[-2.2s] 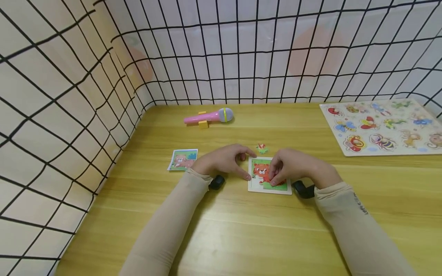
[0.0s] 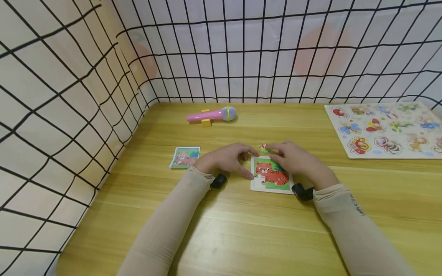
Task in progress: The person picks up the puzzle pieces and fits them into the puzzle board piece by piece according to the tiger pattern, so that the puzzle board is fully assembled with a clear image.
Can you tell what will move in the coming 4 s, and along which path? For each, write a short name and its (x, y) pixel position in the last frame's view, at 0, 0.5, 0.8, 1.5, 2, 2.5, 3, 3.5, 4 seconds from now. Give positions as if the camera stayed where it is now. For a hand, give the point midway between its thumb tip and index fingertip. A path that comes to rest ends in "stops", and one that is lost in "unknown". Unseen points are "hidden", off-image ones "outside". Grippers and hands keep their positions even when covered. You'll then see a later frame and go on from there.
green and orange tiger puzzle piece: (264, 148) (287, 150) (289, 151) (294, 155) (285, 153) (270, 176) (260, 181) (260, 182) hidden
right hand: (270, 152) (290, 153) (290, 152) (297, 152) (287, 152) (272, 173) (263, 179) (264, 179) unknown

